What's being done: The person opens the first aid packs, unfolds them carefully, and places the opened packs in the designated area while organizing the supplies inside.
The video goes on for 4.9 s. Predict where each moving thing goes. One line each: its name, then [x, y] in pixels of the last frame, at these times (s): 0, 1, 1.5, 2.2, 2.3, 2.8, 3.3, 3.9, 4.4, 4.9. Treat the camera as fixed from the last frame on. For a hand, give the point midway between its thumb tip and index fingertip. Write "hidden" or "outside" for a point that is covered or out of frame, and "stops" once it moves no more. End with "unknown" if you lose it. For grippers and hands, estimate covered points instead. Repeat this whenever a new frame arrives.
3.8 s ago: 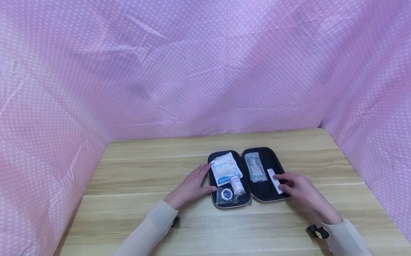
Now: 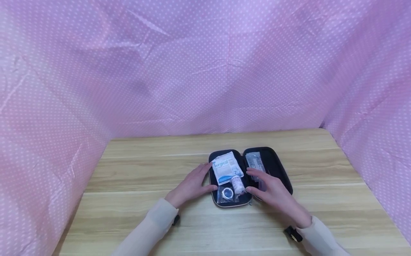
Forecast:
wrapped white gauze roll: [238, 185] [237, 185] [239, 180] [227, 165] stops
small round gold and red tin: hidden hidden [241, 192] [241, 192] [241, 192] [241, 192] [241, 192] [241, 190] [253, 180] [269, 180]
right hand: [246, 182] [235, 188] [235, 182] [225, 167] [226, 168] [236, 177] [237, 190] [239, 194] [252, 183] [269, 180]

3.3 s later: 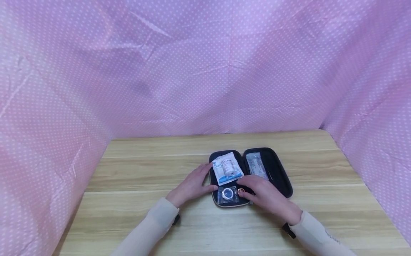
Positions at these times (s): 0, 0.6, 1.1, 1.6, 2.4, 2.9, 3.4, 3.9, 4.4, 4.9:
small round gold and red tin: [241, 191] [241, 190] [253, 180] [270, 180] [279, 185] [276, 187] [270, 190] stops
right hand: [237, 190] [239, 194] [252, 183] [269, 180] [279, 183] [274, 186] [273, 185] [272, 183] [275, 177] [260, 169]

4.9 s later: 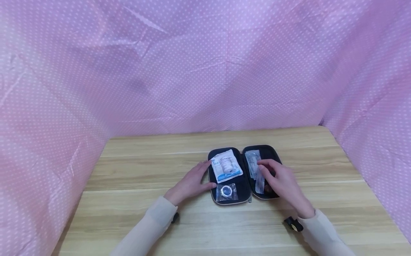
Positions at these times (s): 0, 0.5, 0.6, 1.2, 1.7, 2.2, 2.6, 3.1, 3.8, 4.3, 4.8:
tape roll in clear bag: [226, 191] [226, 191] [226, 191] [225, 190] [233, 184] [236, 172] [228, 173] [221, 175] [221, 187] [221, 190] [223, 190]
left hand: [212, 174] [212, 171] [211, 170] [203, 170] [208, 176] [216, 187] [214, 185] [214, 183] [214, 183] [214, 183] [215, 180]
right hand: [259, 167] [231, 181] [227, 183] [219, 189] [228, 177] [235, 166] [226, 169] [220, 172] [219, 181] [222, 183] [230, 172]

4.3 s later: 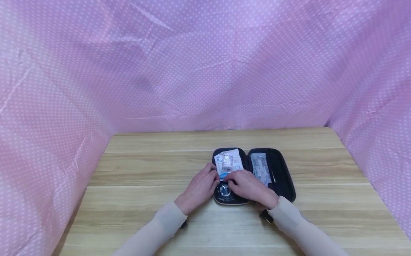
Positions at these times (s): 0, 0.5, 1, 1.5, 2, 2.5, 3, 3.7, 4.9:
wrapped white gauze roll: [227, 162] [227, 162] [227, 162] [228, 162] [230, 161] [242, 160] [247, 164] [241, 167] [240, 179]
left hand: [217, 183] [219, 179] [212, 174] [210, 175] [211, 174] [225, 179] [229, 183] stops
right hand: [225, 183] [234, 173] [234, 158] [226, 156] [226, 159] [239, 158] [244, 162] [238, 167] [238, 178]

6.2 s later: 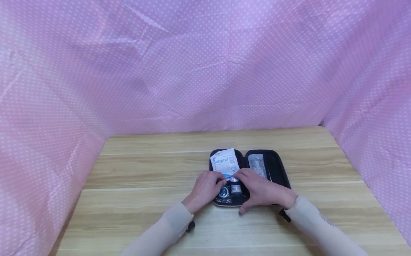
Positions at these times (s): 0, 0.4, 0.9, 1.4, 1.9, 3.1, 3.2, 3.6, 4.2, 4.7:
white and blue surgical packets: [225, 164] [225, 164] [225, 164] [225, 164] [225, 164] [227, 167] [226, 167] [226, 168] [231, 164] [236, 164]
right hand: [234, 195] [234, 196] [234, 197] [234, 187] [236, 166] [223, 159] [223, 159] [222, 161] [231, 157] [239, 156]

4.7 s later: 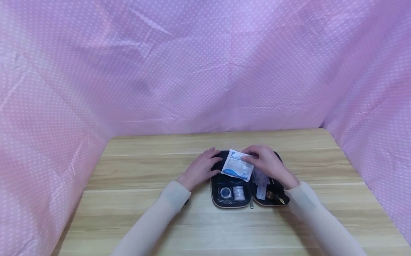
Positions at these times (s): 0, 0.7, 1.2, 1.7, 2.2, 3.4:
white and blue surgical packets: [238, 165] [237, 164] [227, 168] [228, 170] [227, 167] hidden
right hand: [241, 157] [241, 158] [234, 170] [232, 178] [230, 175] unknown

